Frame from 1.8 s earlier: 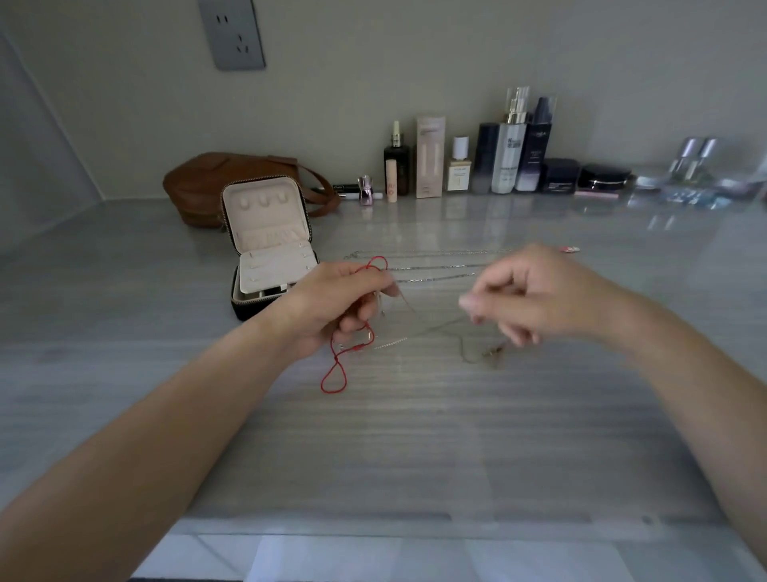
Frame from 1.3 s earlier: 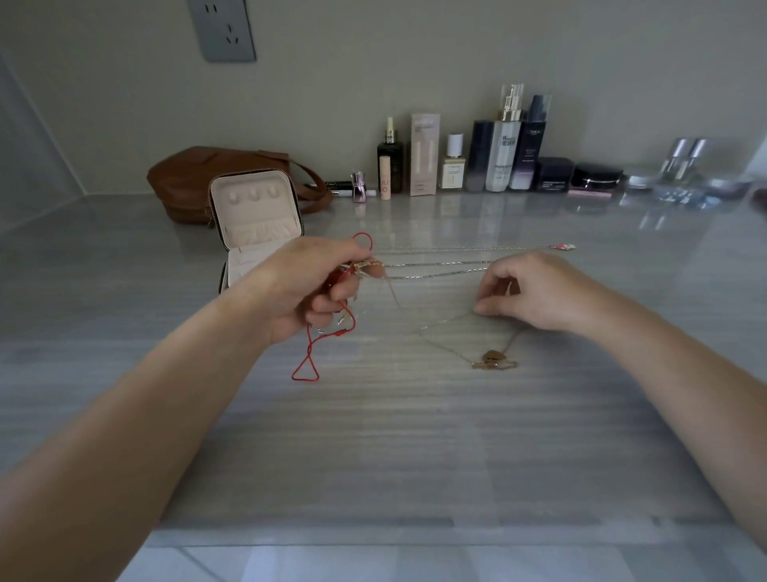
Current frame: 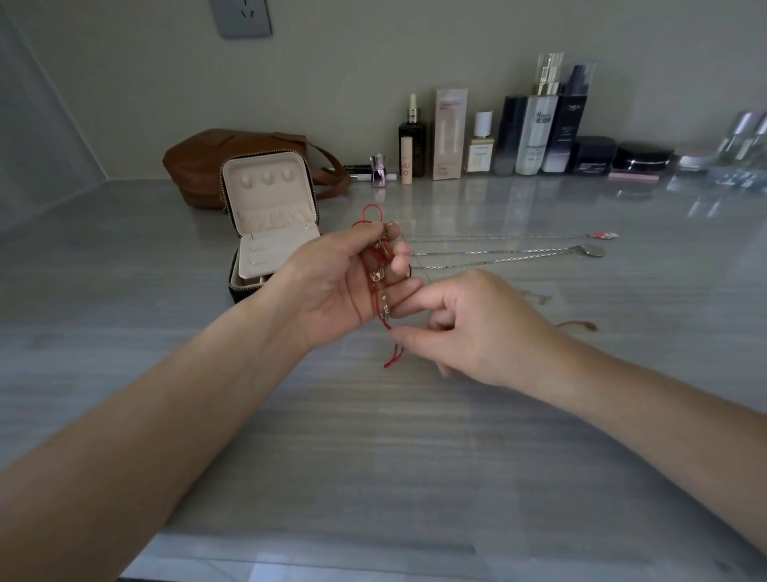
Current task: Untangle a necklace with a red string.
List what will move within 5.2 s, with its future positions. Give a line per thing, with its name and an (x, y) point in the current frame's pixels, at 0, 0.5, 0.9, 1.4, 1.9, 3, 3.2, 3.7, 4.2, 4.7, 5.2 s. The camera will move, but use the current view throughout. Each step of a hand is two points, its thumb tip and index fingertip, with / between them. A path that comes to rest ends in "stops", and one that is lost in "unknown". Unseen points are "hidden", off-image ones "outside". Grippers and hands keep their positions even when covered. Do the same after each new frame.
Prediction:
tangled bunch of necklaces with red string: (382, 288) (396, 282) (413, 289) (418, 284) (409, 278) (393, 287) (394, 288) (406, 277) (420, 282) (417, 273) (411, 266)
left hand: (392, 222)/(405, 229) (391, 229)/(402, 234) (409, 263)/(420, 262) (405, 263)/(414, 267) (411, 270)/(407, 277) (396, 258)/(405, 262) (404, 258)/(411, 263) (414, 264)/(419, 266) (395, 264)/(411, 260) (398, 260)/(407, 255) (396, 256)/(401, 244)
right hand: (388, 327)/(378, 315) (409, 278)/(408, 292) (472, 213)/(464, 225) (518, 166)/(509, 179) (502, 229)/(527, 225) (507, 357)/(539, 394) (468, 432)/(488, 429) (392, 308)/(400, 310) (440, 277)/(444, 284) (451, 277)/(456, 289) (456, 273)/(448, 288)

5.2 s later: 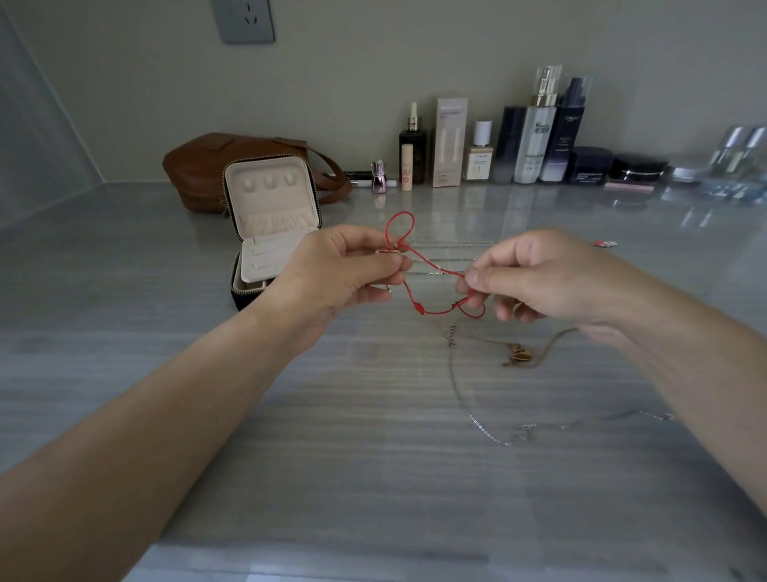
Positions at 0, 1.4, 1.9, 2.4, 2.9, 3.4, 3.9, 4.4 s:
tangled bunch of necklaces with red string: (417, 271) (408, 274) (408, 277) (398, 276) (399, 283) (414, 283) stops
left hand: (402, 261)/(408, 249) (400, 258)/(403, 247) (398, 257)/(400, 248) (391, 253)/(389, 250) (404, 262)/(399, 253) (417, 273)/(417, 262) (419, 285)/(428, 272) (412, 279)/(421, 267)
right hand: (462, 279)/(454, 293) (450, 321)/(472, 313) (469, 290)/(472, 299) (466, 307)/(472, 319) (420, 376)/(428, 384) (402, 292)/(431, 287) (410, 295)/(422, 295) (412, 276)/(431, 276)

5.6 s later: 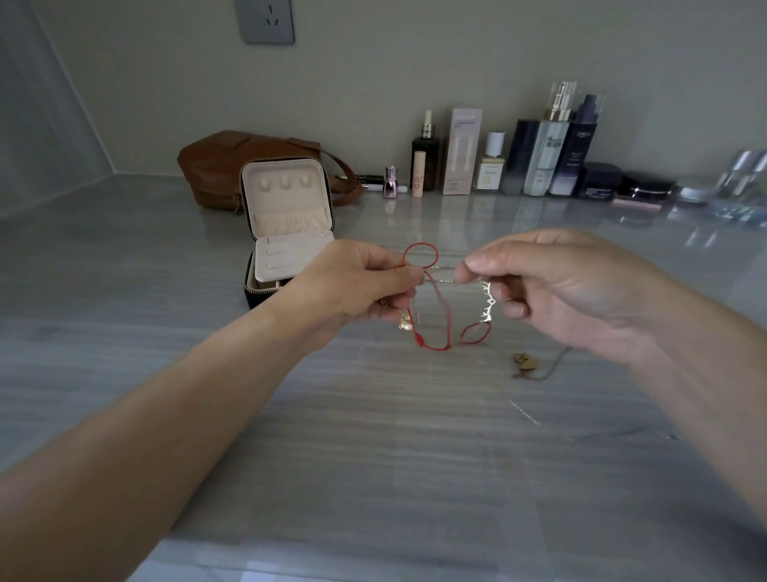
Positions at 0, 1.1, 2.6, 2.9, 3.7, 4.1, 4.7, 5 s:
tangled bunch of necklaces with red string: (431, 300) (433, 301) (448, 298) (449, 302) (442, 304) (447, 302) (457, 301) (450, 307)
left hand: (421, 275)/(424, 281) (418, 278)/(420, 289) (435, 286)/(443, 281) (434, 285)/(443, 285) (431, 279)/(434, 275) (419, 273)/(428, 261) (402, 258)/(407, 270) (414, 254)/(422, 262)
right hand: (476, 279)/(465, 292) outside/(586, 2) (438, 278)/(443, 287) (449, 280)/(447, 289) (444, 289)/(444, 291) (455, 281)/(453, 286) (465, 271)/(464, 277) (455, 284)/(450, 290)

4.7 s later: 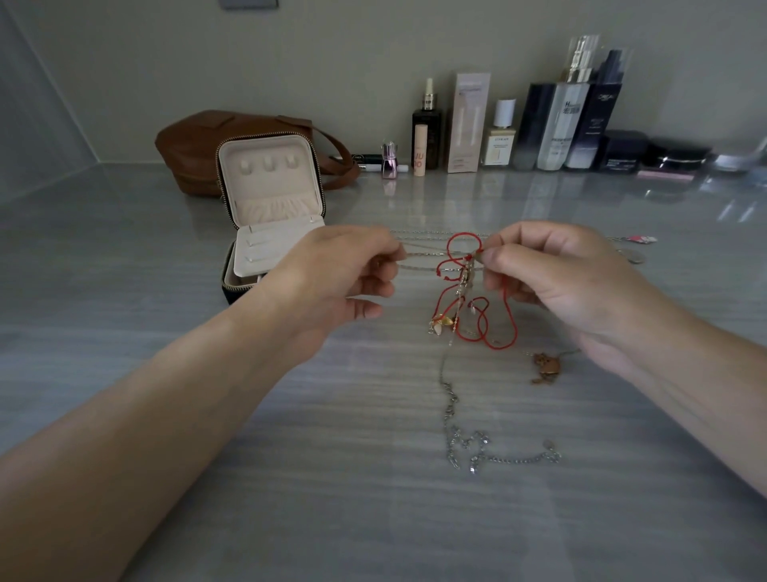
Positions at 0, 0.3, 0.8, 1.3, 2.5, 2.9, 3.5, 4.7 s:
tangled bunch of necklaces with red string: (465, 294) (456, 302) (456, 308) (450, 305) (450, 317) (450, 309) (454, 304) (430, 303)
left hand: (399, 245)/(405, 259) (413, 240)/(422, 249) (480, 278)/(452, 290) (447, 280)/(448, 291) (434, 270)/(439, 282) (402, 241)/(414, 258) (447, 271)/(449, 279) (426, 265)/(425, 262)
right hand: (474, 258)/(472, 266) (462, 275)/(457, 282) (455, 275)/(452, 289) (440, 297)/(441, 280) (448, 285)/(452, 290) (457, 272)/(457, 289) (457, 254)/(453, 289) (461, 273)/(473, 269)

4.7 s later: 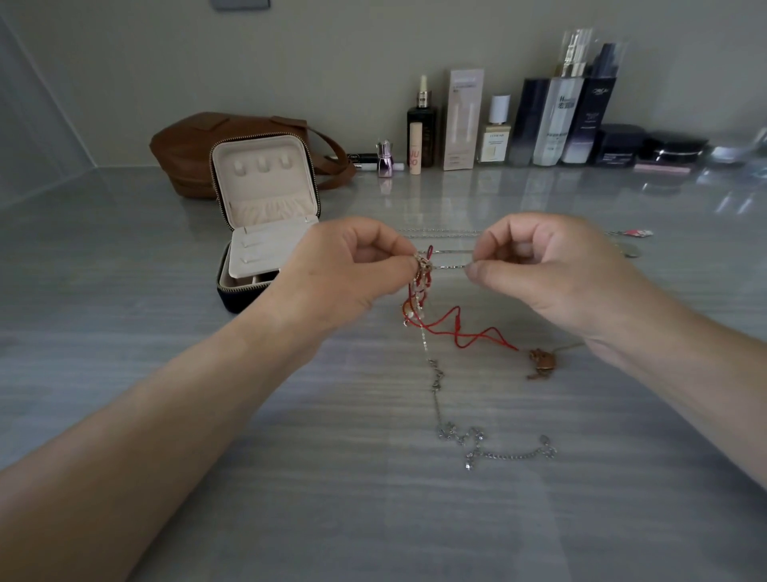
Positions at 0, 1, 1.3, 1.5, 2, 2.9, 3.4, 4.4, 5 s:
tangled bunch of necklaces with red string: (424, 300) (441, 304) (448, 305) (447, 304) (448, 302) (450, 305) (450, 302) (457, 316) (444, 310)
left hand: (419, 262)/(418, 259) (407, 278)/(422, 276) (410, 282)/(431, 283) (412, 280)/(427, 285) (446, 276)/(449, 271) (455, 267)/(457, 268) (445, 261)/(445, 265) (452, 272)/(465, 242) (433, 270)/(436, 268)
right hand: (455, 270)/(467, 266) (455, 254)/(461, 266) (468, 240)/(462, 257) (468, 234)/(465, 249) (463, 233)/(460, 245) (458, 236)/(449, 249) (466, 236)/(464, 261) (446, 262)/(443, 273) (475, 254)/(471, 255)

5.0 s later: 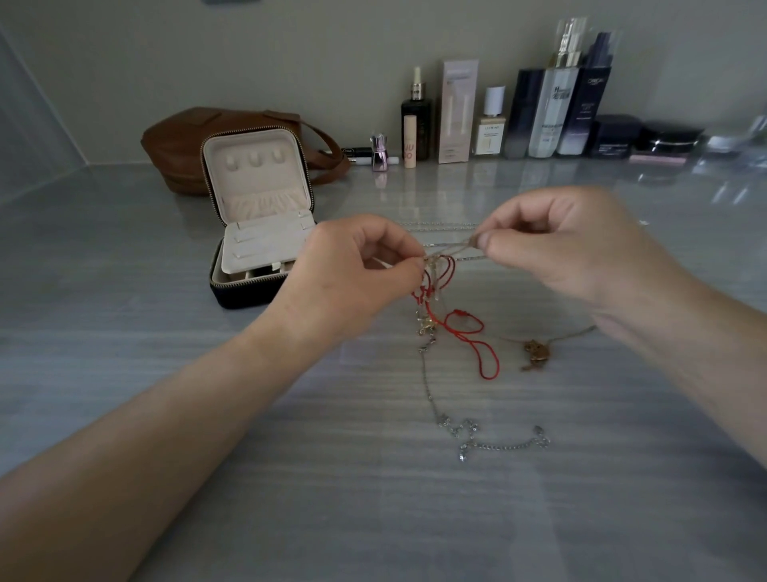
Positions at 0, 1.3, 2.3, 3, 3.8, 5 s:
tangled bunch of necklaces with red string: (437, 302) (435, 325) (445, 331) (430, 295) (423, 300) (422, 295)
left hand: (426, 262)/(429, 260) (431, 273)/(457, 263) (444, 303)/(435, 309) (428, 251)/(434, 258) (460, 271)/(447, 271) (428, 263)/(441, 261)
right hand: (468, 246)/(465, 246) (476, 220)/(423, 241) (455, 243)/(461, 281) (452, 245)/(462, 252) (439, 249)/(445, 263) (469, 229)/(480, 236)

